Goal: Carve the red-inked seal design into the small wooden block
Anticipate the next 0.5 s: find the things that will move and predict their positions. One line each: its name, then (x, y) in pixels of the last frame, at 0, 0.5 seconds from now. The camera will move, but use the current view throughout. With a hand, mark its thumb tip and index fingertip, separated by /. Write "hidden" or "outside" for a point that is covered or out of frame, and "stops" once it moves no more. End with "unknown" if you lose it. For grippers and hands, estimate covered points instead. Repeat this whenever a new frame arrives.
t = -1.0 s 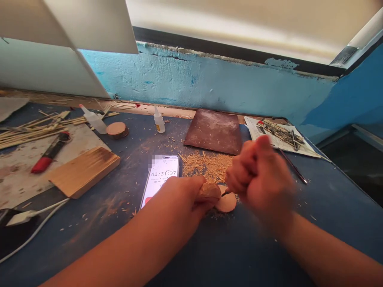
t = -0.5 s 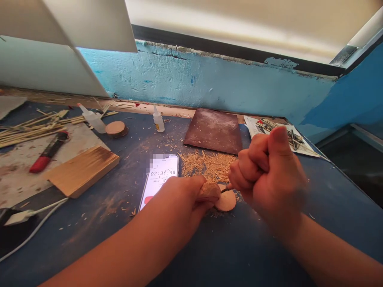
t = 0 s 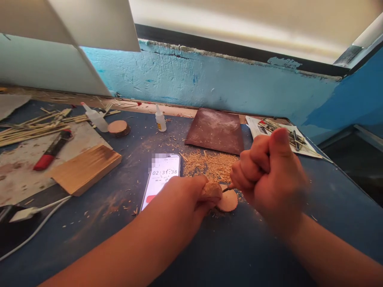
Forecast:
right hand: (304, 113)/(277, 169) (295, 115)/(272, 168)

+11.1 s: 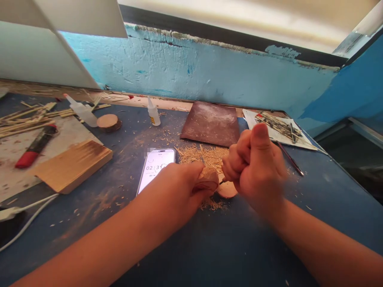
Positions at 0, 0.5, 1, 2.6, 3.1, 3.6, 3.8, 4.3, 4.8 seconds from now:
small wooden block with red seal design: hidden (207, 179) (203, 176) (208, 184) (208, 183) (207, 185) (206, 184) (214, 190) (211, 176)
wood-handled carving knife: (235, 171) (233, 173) (248, 161) hidden hidden (236, 205) (236, 204) (238, 185) (255, 155)
right hand: (265, 116)/(254, 160) (266, 117)/(256, 163) (280, 111)/(267, 158) unknown

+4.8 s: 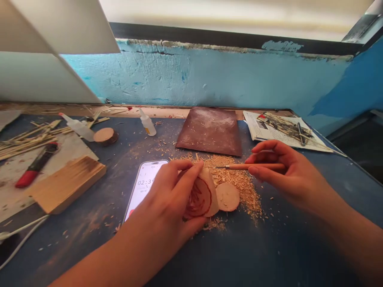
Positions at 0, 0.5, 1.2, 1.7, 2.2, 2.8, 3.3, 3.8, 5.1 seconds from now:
small wooden block with red seal design: (200, 195) (192, 189) (181, 174) (177, 170) (167, 161) (167, 165) (162, 166) (163, 167) (194, 195)
wood-handled carving knife: (251, 167) (261, 171) (230, 162) (238, 153) (213, 188) (216, 183) (209, 189) (224, 161) (246, 177)
round wooden disc: (227, 197) (227, 197) (221, 199) (229, 183) (208, 236) (213, 226) (198, 241) (213, 198) (218, 201)
left hand: (200, 207)/(204, 165) (197, 201)/(196, 171) (188, 187)/(177, 149) (186, 183)/(172, 145) (182, 177)/(159, 135) (187, 183)/(160, 135) (186, 184)/(153, 130) (187, 186)/(153, 131) (198, 209)/(207, 176)
right hand: (250, 169)/(255, 156) (257, 175)/(268, 151) (237, 205)/(221, 182) (236, 192)/(218, 175) (211, 268)/(200, 214) (217, 249)/(204, 209) (198, 277)/(192, 218) (207, 226)/(208, 188) (244, 184)/(240, 162)

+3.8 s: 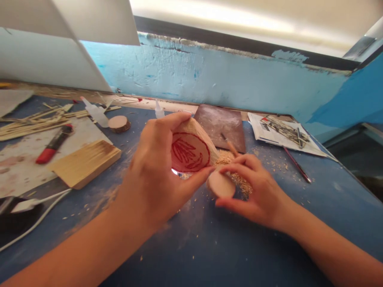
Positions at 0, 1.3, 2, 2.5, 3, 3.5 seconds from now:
small wooden block with red seal design: (193, 147) (208, 177) stops
wood-handled carving knife: (235, 151) (255, 165) (257, 174) (261, 166) (267, 155) (248, 166)
left hand: (210, 165)/(188, 117) (210, 191)/(221, 162) (208, 191)/(220, 158) (212, 193)/(219, 159) (213, 193)/(217, 161) (213, 193)/(216, 164)
right hand: (218, 205)/(219, 174) (252, 171)/(251, 151) (256, 178)/(255, 162) unknown

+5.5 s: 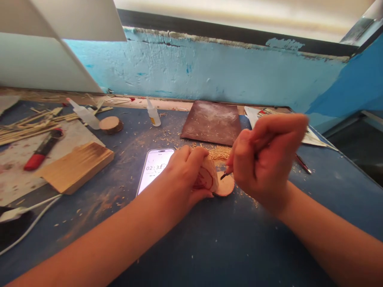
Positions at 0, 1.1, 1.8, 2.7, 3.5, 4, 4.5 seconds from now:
wood-handled carving knife: (244, 158) hidden (249, 161) (238, 165) (242, 160) (243, 159) (236, 164)
left hand: (209, 190)/(209, 164) (205, 190)/(208, 165) (211, 190)/(204, 180) (211, 188)/(206, 181) (212, 187)/(205, 183) (212, 187)/(206, 182) (212, 187)/(209, 180)

